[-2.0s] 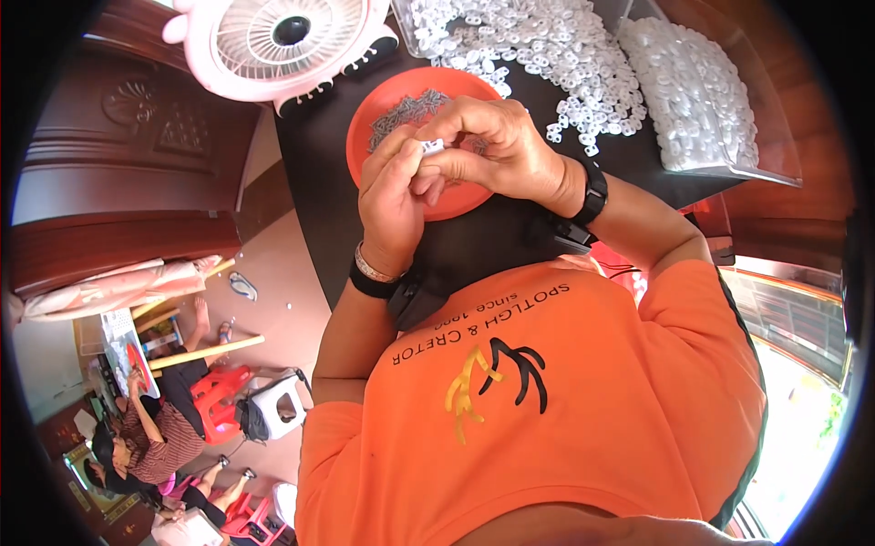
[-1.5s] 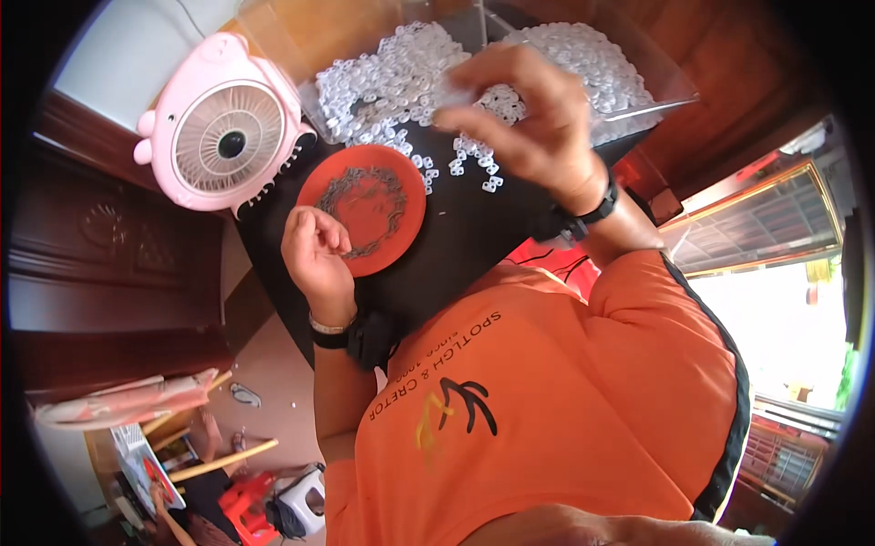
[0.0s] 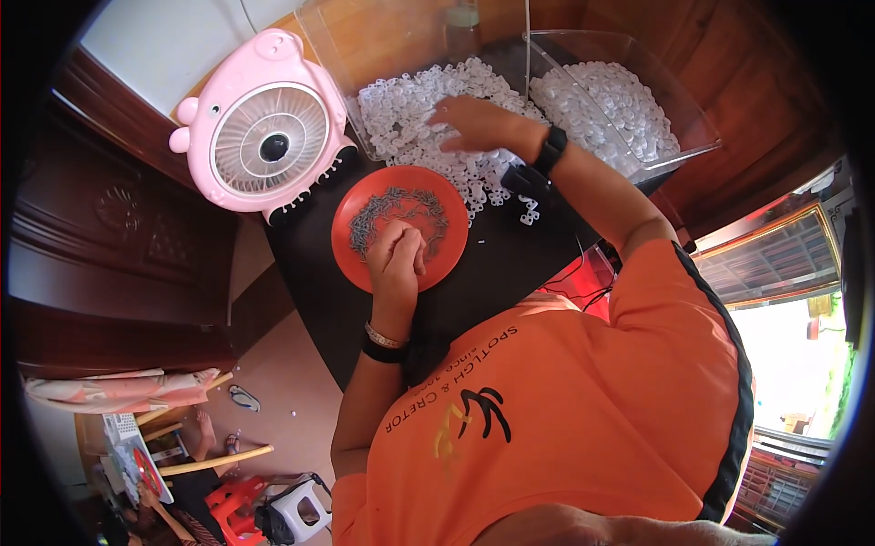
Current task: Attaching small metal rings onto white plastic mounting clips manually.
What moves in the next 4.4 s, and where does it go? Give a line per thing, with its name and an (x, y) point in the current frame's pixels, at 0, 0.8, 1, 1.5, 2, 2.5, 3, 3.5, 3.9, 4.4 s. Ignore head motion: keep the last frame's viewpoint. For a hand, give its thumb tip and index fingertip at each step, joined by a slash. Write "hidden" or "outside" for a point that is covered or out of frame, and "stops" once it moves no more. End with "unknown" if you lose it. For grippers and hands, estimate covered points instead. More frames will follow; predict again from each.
left hand: (411, 230)/(420, 246) (414, 230)/(420, 245) (415, 230)/(423, 246) (416, 229)/(424, 245) (430, 238)/(437, 256) (432, 241)/(438, 257) (429, 240)/(434, 256) (427, 238)/(432, 256) (421, 241)/(426, 256) (419, 238)/(425, 254)
right hand: (444, 147)/(428, 123) (423, 140)/(411, 133) (451, 147)/(437, 135) (456, 104)/(457, 83) (448, 150)/(429, 129) (419, 106)/(416, 90) (439, 138)/(427, 115) (454, 141)/(459, 114) (450, 154)/(449, 126) (451, 169)/(447, 158)

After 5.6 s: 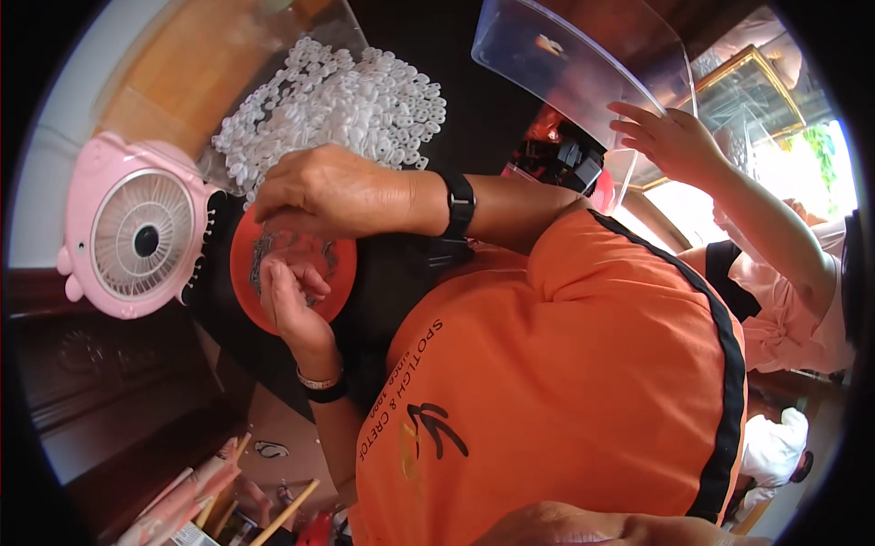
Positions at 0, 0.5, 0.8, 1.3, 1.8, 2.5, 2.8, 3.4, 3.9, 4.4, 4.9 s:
white plastic clip: hidden (274, 244) (276, 248) (276, 247) (254, 260) (250, 258) (260, 252) (276, 228) stops
left hand: (273, 264)/(297, 257) (267, 259)/(291, 250) (269, 261)/(291, 256) (262, 265)/(286, 262) (246, 271)/(262, 273) (241, 269)/(259, 275) (250, 262)/(266, 266) (248, 271)/(265, 260) (245, 274)/(257, 271) (245, 273)/(253, 270) (254, 267)/(267, 267)
right hand: (278, 230)/(272, 217) (273, 242)/(261, 243) (280, 249)/(267, 247) (281, 256)/(271, 253) (299, 233)/(287, 227) (297, 233)/(294, 228) (252, 225)/(246, 223) (259, 265)/(250, 264) (263, 205)/(256, 198) (330, 272)/(325, 261) (275, 241)/(264, 236)

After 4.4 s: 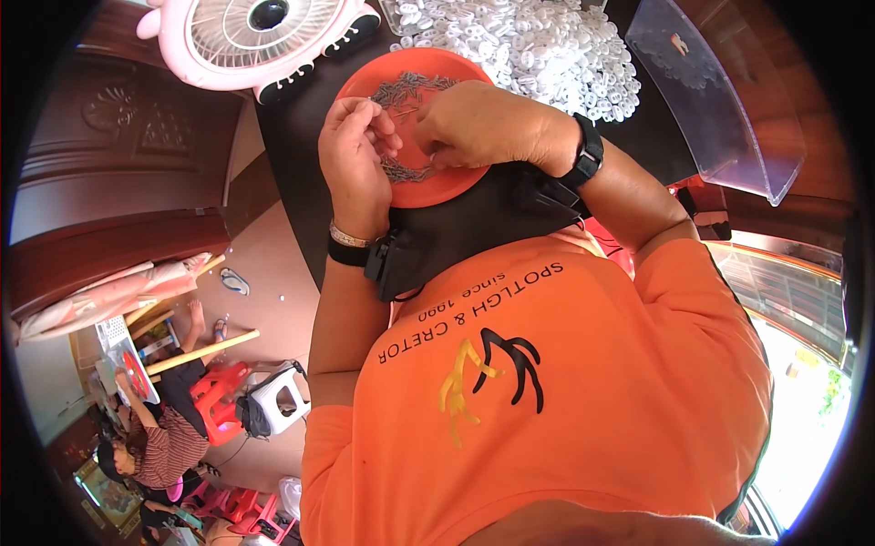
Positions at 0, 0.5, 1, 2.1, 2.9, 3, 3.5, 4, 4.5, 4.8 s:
left hand: (362, 104)/(372, 107) (377, 105)/(390, 114) (385, 110)/(400, 119) (389, 111)/(403, 122) unknown
right hand: (442, 160)/(443, 147) (416, 96)/(408, 83) (412, 111)/(404, 100) (539, 52)/(528, 45) (573, 135)/(573, 127) (570, 134)/(572, 127) (544, 125)/(547, 118) (432, 107)/(428, 98) (437, 97)/(424, 96) (441, 96)/(426, 98)

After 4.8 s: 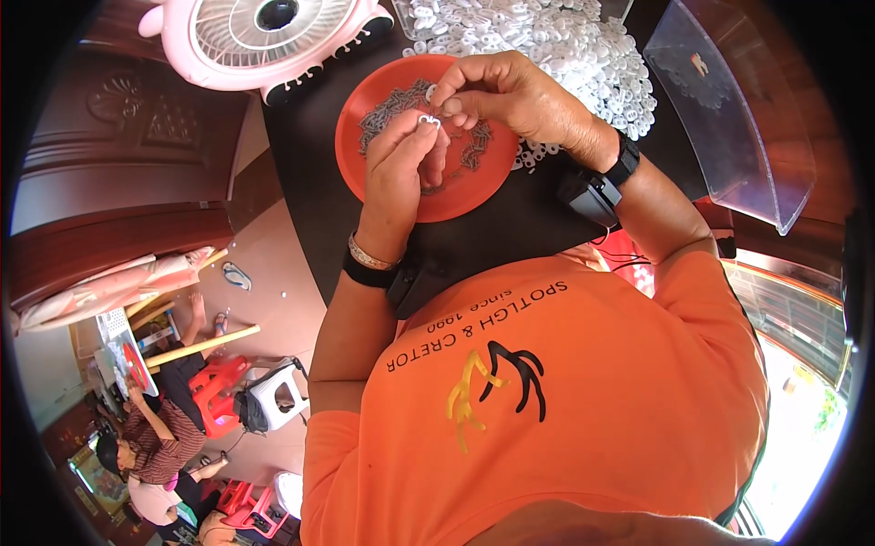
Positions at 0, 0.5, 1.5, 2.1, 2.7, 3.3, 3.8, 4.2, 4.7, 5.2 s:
white plastic clip: (429, 120) (432, 120) hidden (432, 125) (421, 118) (374, 108) (377, 109) (391, 110) (409, 116) (410, 114)
small metal pin: (440, 112) (436, 112) hidden hidden hidden (377, 97) (380, 98) (395, 100) (413, 106) (411, 103)
right hand: (453, 108)/(437, 109) (448, 109)/(434, 110) (437, 107)/(438, 114) (438, 114)/(444, 120) (435, 107)/(426, 107) (454, 133)/(448, 128) (452, 98)/(436, 92) (437, 87)/(425, 79) (432, 96)/(411, 88) (441, 97)/(431, 95)

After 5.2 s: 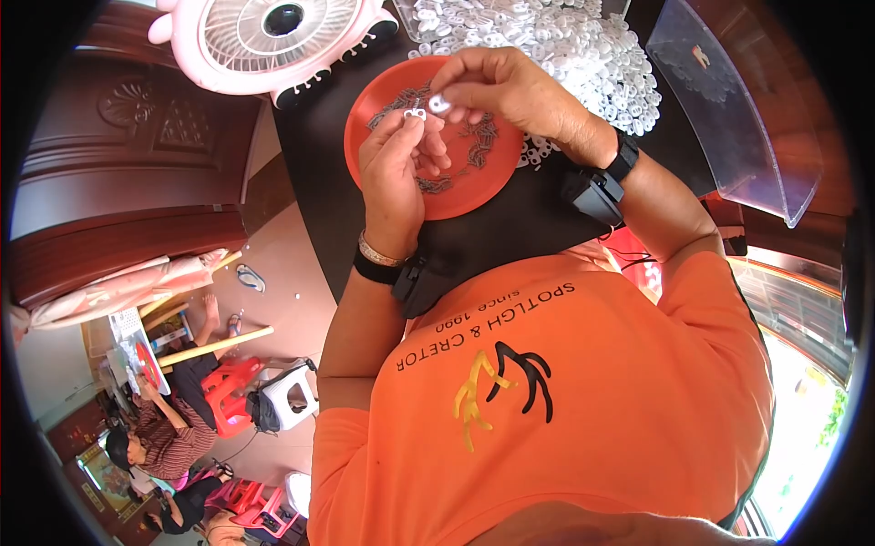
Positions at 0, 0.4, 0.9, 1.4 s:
white plastic clip: (439, 104) (444, 118) (462, 142) (462, 142)
white plastic clip: (416, 113) (417, 119) (424, 122) (436, 127)
left hand: (411, 119)/(436, 129) (413, 122)/(435, 138) (420, 125)/(432, 149) (435, 132)/(445, 153)
right hand: (447, 97)/(436, 95) (448, 112)/(435, 113) (440, 112)/(432, 113) (437, 114)/(453, 119)

